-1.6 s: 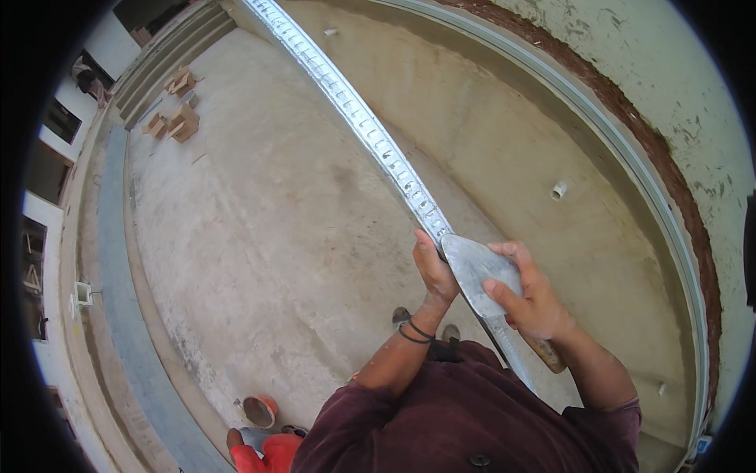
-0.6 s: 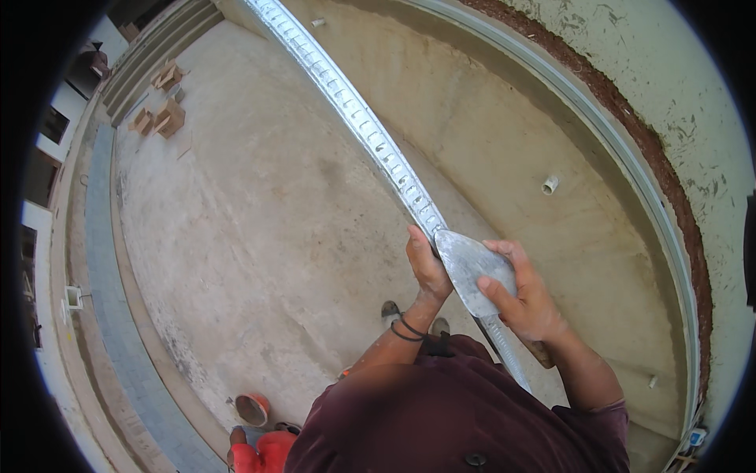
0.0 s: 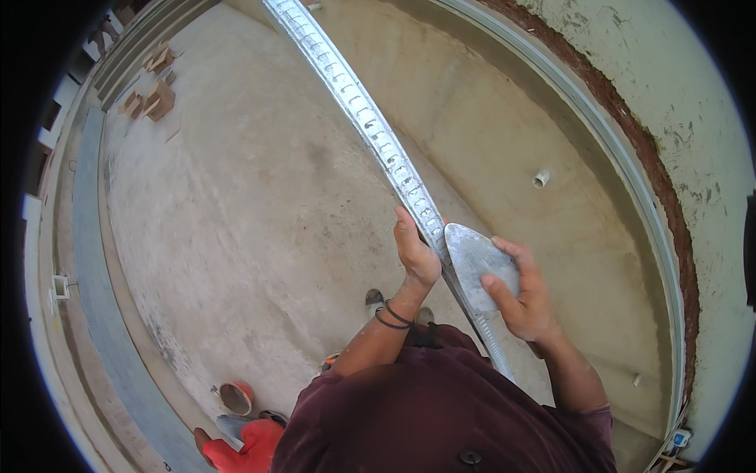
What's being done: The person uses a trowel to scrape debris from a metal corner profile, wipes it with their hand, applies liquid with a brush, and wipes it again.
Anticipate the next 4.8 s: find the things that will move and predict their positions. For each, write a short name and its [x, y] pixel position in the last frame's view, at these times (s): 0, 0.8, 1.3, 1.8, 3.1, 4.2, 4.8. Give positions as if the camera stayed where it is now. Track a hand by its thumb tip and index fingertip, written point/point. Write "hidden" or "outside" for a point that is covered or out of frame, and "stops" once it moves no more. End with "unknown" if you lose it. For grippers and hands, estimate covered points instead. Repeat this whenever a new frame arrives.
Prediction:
long silver metal profile: [418, 201] [426, 217] [390, 154] [361, 108] [319, 16] [334, 17] [322, 2]
pointed trowel with wooden handle: [484, 270] [478, 298] [442, 233] [428, 82] [373, 51] [350, 4] [322, 4]
left hand: [392, 211]/[432, 207] [389, 207]/[432, 208] [392, 209]/[431, 211] [397, 213]/[439, 220] [293, 17]/[330, 13] [309, 25]/[344, 19] [311, 20]/[345, 24]
right hand: [489, 277]/[502, 239] [486, 311]/[485, 285] [456, 266]/[462, 228] [405, 134]/[431, 77] [385, 68]/[391, 36] [355, 18]/outside [341, 16]/outside

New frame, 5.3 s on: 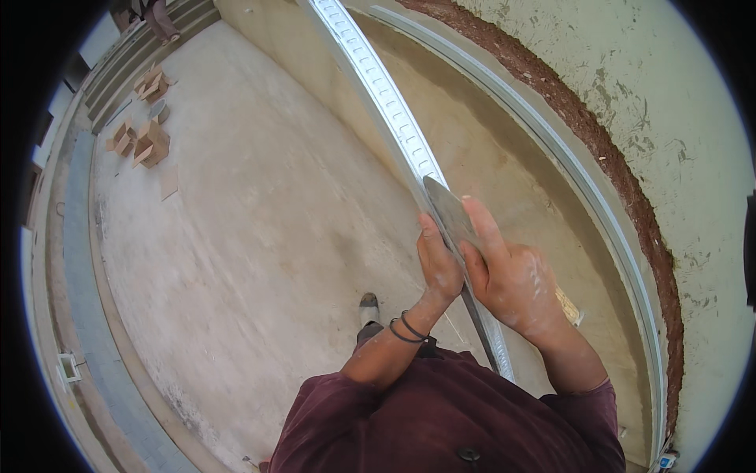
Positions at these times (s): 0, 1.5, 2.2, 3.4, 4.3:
long silver metal profile: [421, 160] [423, 205] [425, 202] [423, 202] [421, 196]
pointed trowel with wooden handle: [455, 222] [479, 275] [474, 276] [480, 271] [459, 245]
left hand: [423, 218]/[459, 214] [397, 209]/[444, 214] [395, 204]/[441, 210] stops
right hand: [464, 240]/[465, 184] [482, 281]/[481, 246] [482, 281]/[479, 251] [490, 272]/[481, 245] [475, 267]/[468, 228]

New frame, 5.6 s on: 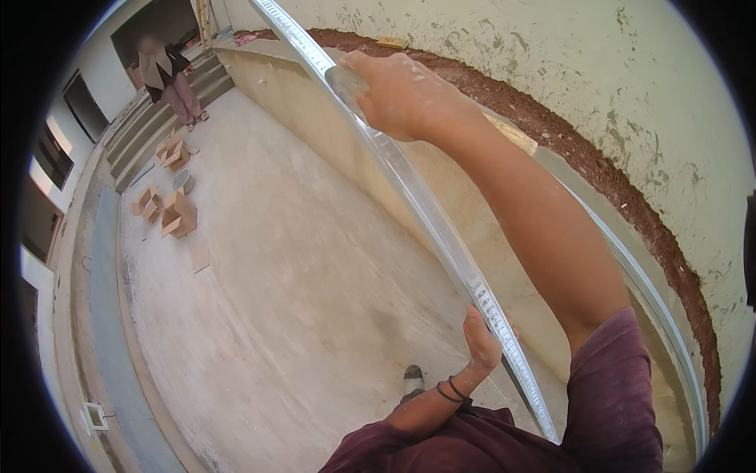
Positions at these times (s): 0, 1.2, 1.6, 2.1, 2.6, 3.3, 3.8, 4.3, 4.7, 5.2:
long silver metal profile: [461, 263] [473, 238] [476, 224] [387, 146] [361, 129] [351, 121] [351, 119] [349, 114] stops
pointed trowel with wooden handle: [350, 90] [599, 193] [549, 171] [417, 107] [340, 81] [333, 82] [337, 84] [339, 79] [348, 73] [340, 74]
left hand: [463, 310]/[499, 315] [478, 277]/[512, 275] [407, 152]/[433, 140] [317, 76]/[342, 69] [315, 102]/[339, 96] [319, 103]/[340, 97] [321, 102]/[341, 98] [322, 97]/[339, 98] stops
right hand: [374, 93]/[356, 71] [597, 200]/[594, 186] [557, 181]/[556, 163] [436, 119]/[436, 107] [357, 91]/[356, 89] [352, 85]/[352, 86] [354, 85]/[354, 88] [354, 79]/[354, 84] [358, 74]/[357, 79] [355, 71]/[356, 76]

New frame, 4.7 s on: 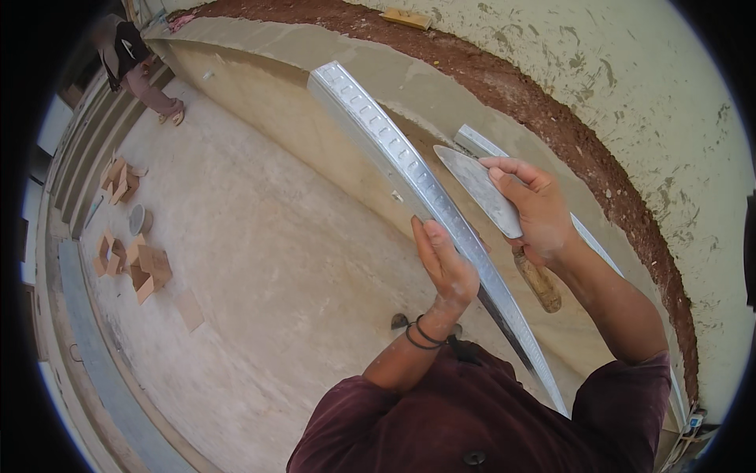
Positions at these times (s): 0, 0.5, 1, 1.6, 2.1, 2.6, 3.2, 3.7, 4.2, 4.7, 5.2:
long silver metal profile: [491, 284] [493, 283] [494, 279] [497, 294] [500, 286] [497, 279] [485, 299] [522, 352] [604, 413] outside [625, 433]
pointed trowel with wooden handle: [490, 199] [485, 210] [467, 172] [453, 190] [396, 114] [378, 97] [517, 127] [606, 238] hidden hidden hidden
left hand: [427, 224]/[436, 207] [429, 224]/[440, 203] [428, 229]/[452, 208] [428, 226]/[437, 191] [444, 223]/[442, 200] [437, 218]/[440, 196] [392, 228]/[419, 207] [390, 173]/[404, 151] [619, 332]/[615, 283] outside/[637, 457] unknown
right hand: [493, 183]/[480, 183] [496, 187]/[484, 182] [480, 150]/[469, 146] [466, 213]/[460, 167] [420, 140]/[409, 97] [407, 112]/[397, 83] [520, 136]/[513, 120] [590, 284]/[595, 268] [605, 417]/[613, 421] outside outside

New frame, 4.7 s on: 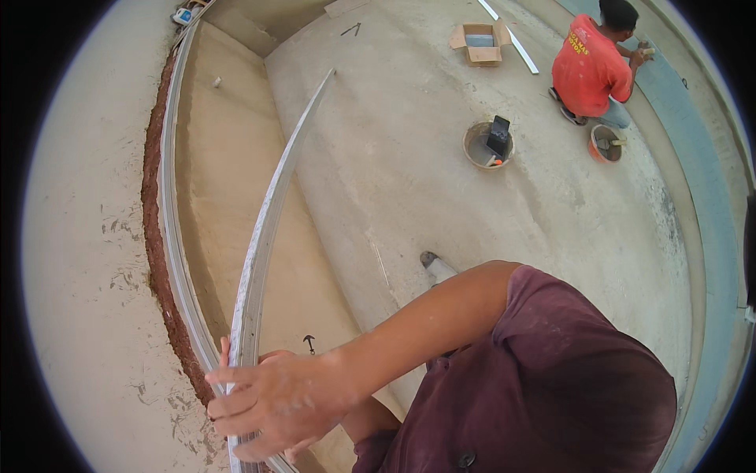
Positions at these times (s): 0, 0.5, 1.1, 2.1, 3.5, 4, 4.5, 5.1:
long silver metal profile: [248, 307] [241, 158] [238, 153] [282, 188] [407, 171] [354, 146] [342, 143] [349, 125]
paintbrush with orange-tipped wooden handle: [493, 161] [493, 161] [493, 161] [487, 162] [364, 129] [366, 128] [486, 168] [367, 74]
left hand: [228, 394]/[216, 358] [111, 419]/[105, 413] [155, 216]/[154, 234] [266, 312]/[268, 312] [433, 267]/[441, 280] [366, 149]/[372, 157] [366, 158]/[365, 164] [371, 147]/[369, 154]
right hand: [282, 450]/[250, 442] [500, 168]/[507, 171] [496, 174]/[500, 164] [493, 166]/[495, 167] [366, 139]/[370, 147] [375, 132]/[379, 138] [490, 175]/[496, 175] [378, 75]/[379, 75]

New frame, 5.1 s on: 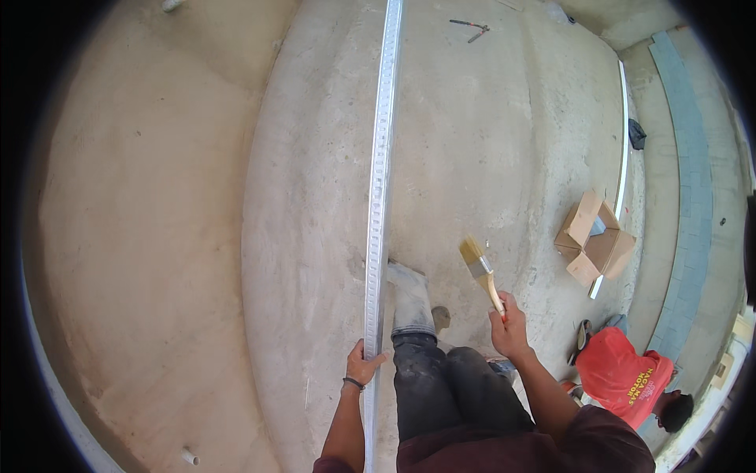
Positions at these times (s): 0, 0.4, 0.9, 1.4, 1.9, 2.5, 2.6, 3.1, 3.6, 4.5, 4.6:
long silver metal profile: [374, 248] [389, 207] [374, 180] [367, 178] [337, 99] [359, 106] [354, 101] [360, 95] [361, 95] [374, 81] [374, 82]
paintbrush with orange-tipped wooden handle: [482, 272] [383, 40] outside [380, 12] [380, 5] outside outside outside hidden hidden outside
left hand: [385, 356]/[374, 347] [376, 346]/[363, 340] [370, 334]/[358, 328] [372, 344]/[357, 334] [358, 125]/[335, 136] [363, 137]/[346, 137] [364, 134]/[345, 132] [364, 126]/[349, 123] [368, 132]/[350, 131] [379, 128]/[353, 124] [379, 129]/[353, 124]
right hand: [494, 307]/[495, 294] [413, 74]/[407, 62] [355, 6]/[353, 3] [364, 32]/[365, 48] [390, 22]/[394, 16] outside outside outside outside outside outside

